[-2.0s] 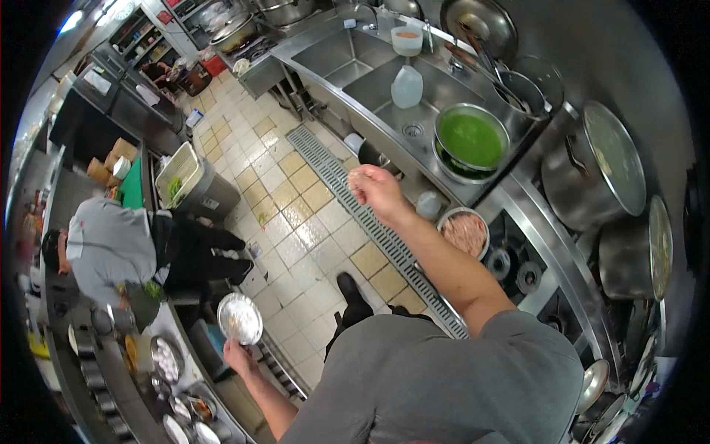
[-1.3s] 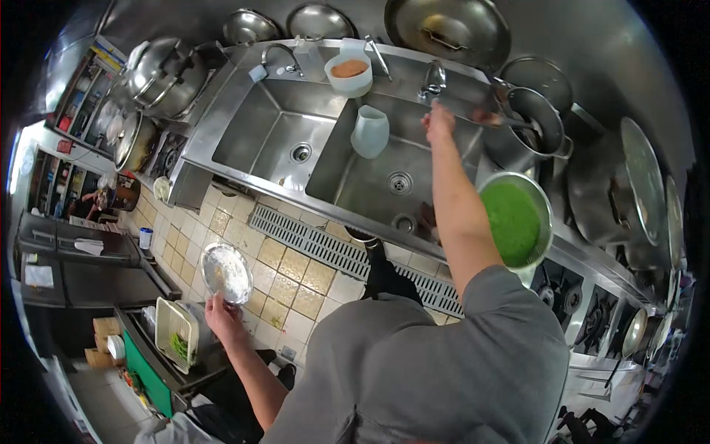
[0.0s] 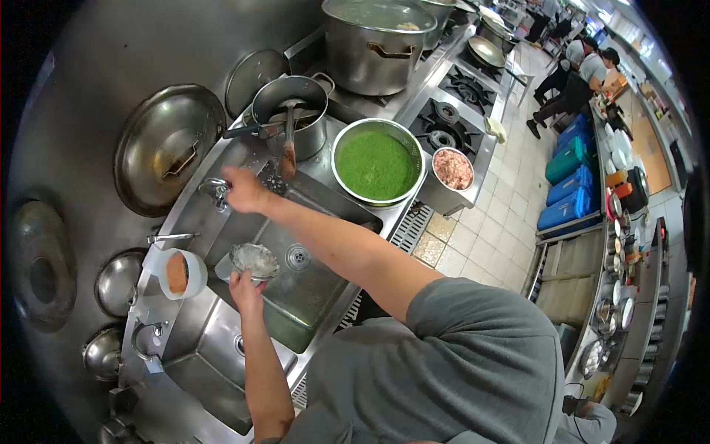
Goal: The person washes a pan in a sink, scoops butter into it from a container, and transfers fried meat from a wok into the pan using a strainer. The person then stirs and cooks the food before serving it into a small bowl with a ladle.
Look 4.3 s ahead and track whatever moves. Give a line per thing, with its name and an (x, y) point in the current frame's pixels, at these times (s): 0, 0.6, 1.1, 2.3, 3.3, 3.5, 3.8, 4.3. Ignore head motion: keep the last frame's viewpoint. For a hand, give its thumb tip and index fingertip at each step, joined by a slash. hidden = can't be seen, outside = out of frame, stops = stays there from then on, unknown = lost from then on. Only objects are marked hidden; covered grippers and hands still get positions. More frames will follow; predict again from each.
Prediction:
small steel bowl: (254, 262) (251, 234) (250, 233) (275, 244) (266, 277) (263, 290) (255, 266) (266, 241)
left hand: (247, 267)/(246, 267) (253, 233)/(254, 232) (242, 231)/(244, 230) (263, 226)/(257, 234) (261, 286)/(264, 286) (258, 299)/(262, 298) (250, 278)/(253, 276) (248, 233)/(253, 232)
right hand: (229, 185)/(226, 178) (254, 241)/(256, 243) (258, 239)/(256, 240) (273, 226)/(265, 222) (211, 191)/(219, 184) (213, 185)/(215, 180) (236, 203)/(230, 203) (255, 238)/(255, 238)

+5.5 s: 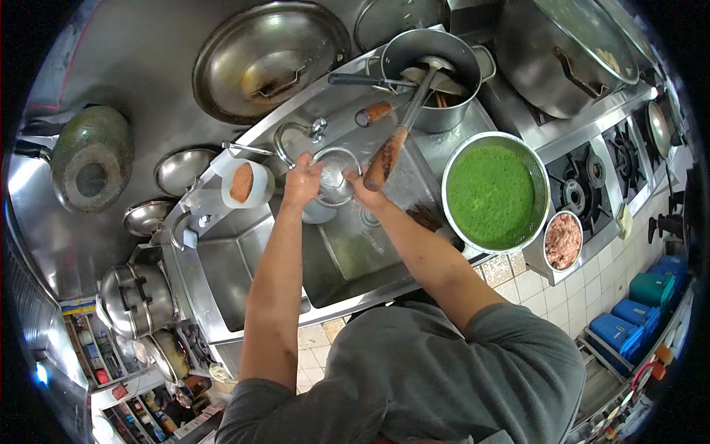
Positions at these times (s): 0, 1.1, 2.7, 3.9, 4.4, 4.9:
small steel bowl: (334, 175) (339, 208) (443, 295) outside outside hidden
left hand: (323, 162)/(311, 168) (327, 189)/(335, 188) (332, 141)/(322, 122) (456, 323)/(451, 310) (560, 294)/(551, 288) (616, 286)/(607, 281)
right hand: (344, 172)/(347, 160) (316, 184)/(321, 182) (463, 309)/(466, 312) outside (532, 411)/(529, 411) (638, 277)/(633, 283)

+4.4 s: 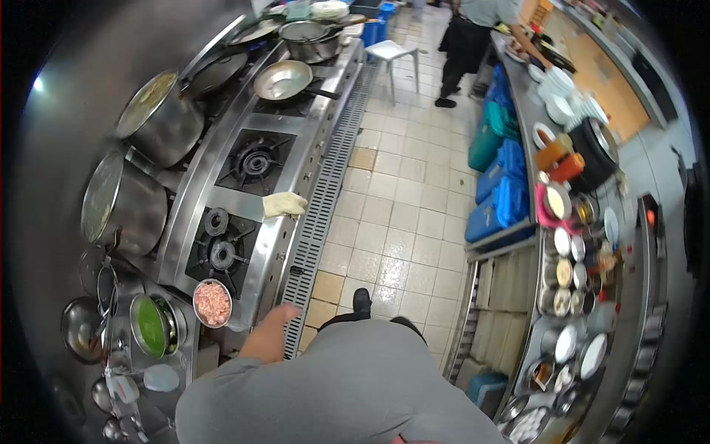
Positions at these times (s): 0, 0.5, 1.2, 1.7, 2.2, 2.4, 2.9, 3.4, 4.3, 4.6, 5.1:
frying pan with black handle: (283, 80) (283, 80) (288, 91) (270, 206) (201, 412) (177, 415) (146, 389) (139, 369) (148, 368) (146, 374) (153, 391)
left hand: (302, 310)/(298, 311) (313, 259)/(308, 263) (327, 328)/(326, 333) (312, 278)/(314, 272) (242, 398)/(244, 391) (208, 408)/(210, 404) (172, 405)/(174, 406) (164, 407)/(165, 408) (169, 407)/(171, 407) (166, 409)/(167, 410) (175, 426)/(174, 423)
right hand: (456, 378)/(454, 380) (408, 181)/(413, 190) (312, 117)/(315, 117) (356, 212)/(362, 208) (260, 408)/(256, 405) (225, 413)/(221, 412) (171, 400)/(171, 397) (149, 385)/(145, 380) (145, 370)/(147, 372) (156, 359)/(159, 360) (118, 338)/(119, 336)

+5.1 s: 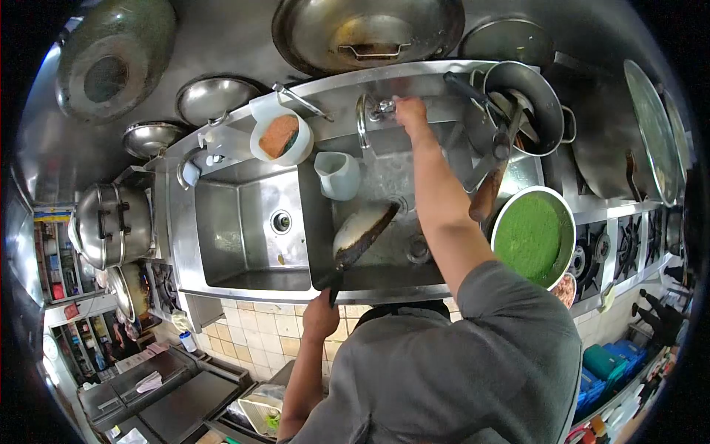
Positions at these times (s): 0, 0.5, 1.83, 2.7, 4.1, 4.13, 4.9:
frying pan with black handle: (365, 232) (318, 253) (608, 363) (636, 246) (648, 254) stops
chrome faucet handle: (389, 107) (395, 122) hidden hidden hidden hidden hidden
left hand: (336, 302)/(332, 290) (310, 345)/(305, 340) (578, 394)/(576, 393) (633, 305)/(627, 308) (648, 296)/(647, 294) (647, 297)/(646, 295) (628, 325)/(624, 324)
right hand: (390, 101)/(391, 97) (410, 156)/(413, 159) (550, 401)/(552, 398) (595, 380)/(596, 379) unknown

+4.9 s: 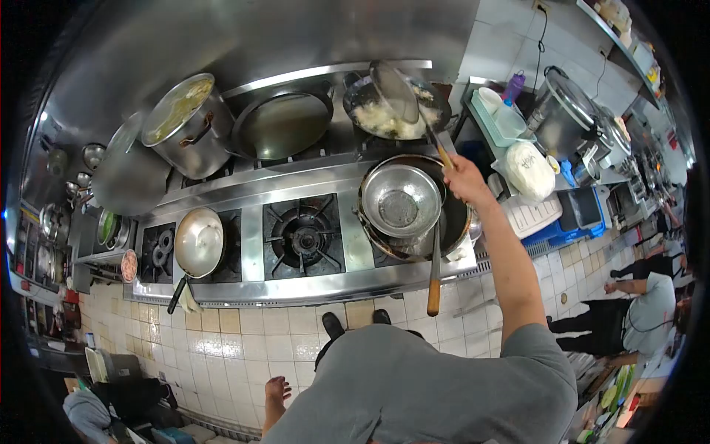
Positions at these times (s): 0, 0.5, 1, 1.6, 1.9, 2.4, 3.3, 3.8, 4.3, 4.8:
mesh strainer with wooden handle: (395, 92) (429, 71) (419, 104) (413, 94) (413, 88) (429, 72) (433, 93) (426, 85) (388, 97) (382, 96)
left hand: (284, 370)/(284, 368) (383, 307)/(382, 302) (443, 277)/(434, 277) (434, 275)/(428, 272) (403, 301)/(400, 301) (323, 373)/(320, 374) (315, 374)/(312, 374) (329, 386)/(325, 386) (325, 381)/(321, 382) (324, 378)/(320, 378)
right hand: (446, 167)/(440, 152) (469, 132)/(467, 122) (457, 147)/(457, 148) (460, 146)/(457, 147) (464, 151)/(459, 148) (470, 137)/(465, 132) (462, 150)/(461, 151) (457, 154)/(453, 152) (435, 169)/(428, 162) (426, 168)/(420, 159)

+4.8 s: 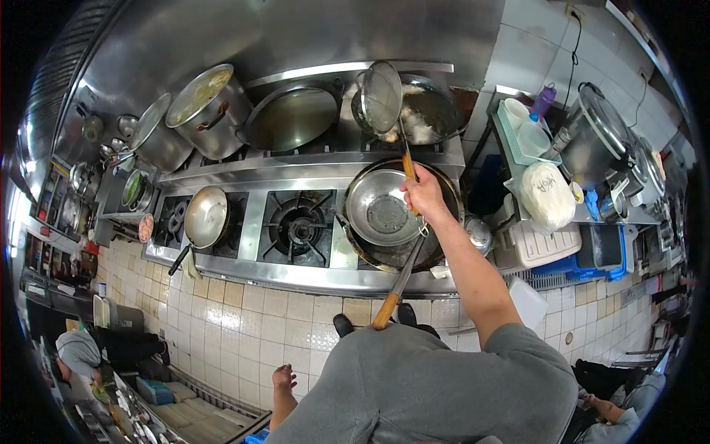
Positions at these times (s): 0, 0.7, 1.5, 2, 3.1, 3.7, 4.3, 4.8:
mesh strainer with wooden handle: (382, 98) (391, 101) (447, 100) (377, 204) (412, 112) (446, 77) (416, 102) (421, 102)
left hand: (290, 363)/(288, 363) (291, 370)/(290, 370) (290, 362)/(289, 362) (288, 340)/(285, 338) (310, 392)/(304, 389) (303, 372)/(302, 371) (298, 378)/(298, 377) (296, 374)/(295, 374)
right hand: (405, 176)/(401, 167) (418, 163)/(415, 162) (481, 208)/(476, 194) (477, 304)/(473, 279) (451, 190)/(449, 192) (471, 156)/(469, 154) (442, 155)/(441, 156) (465, 170)/(458, 167)

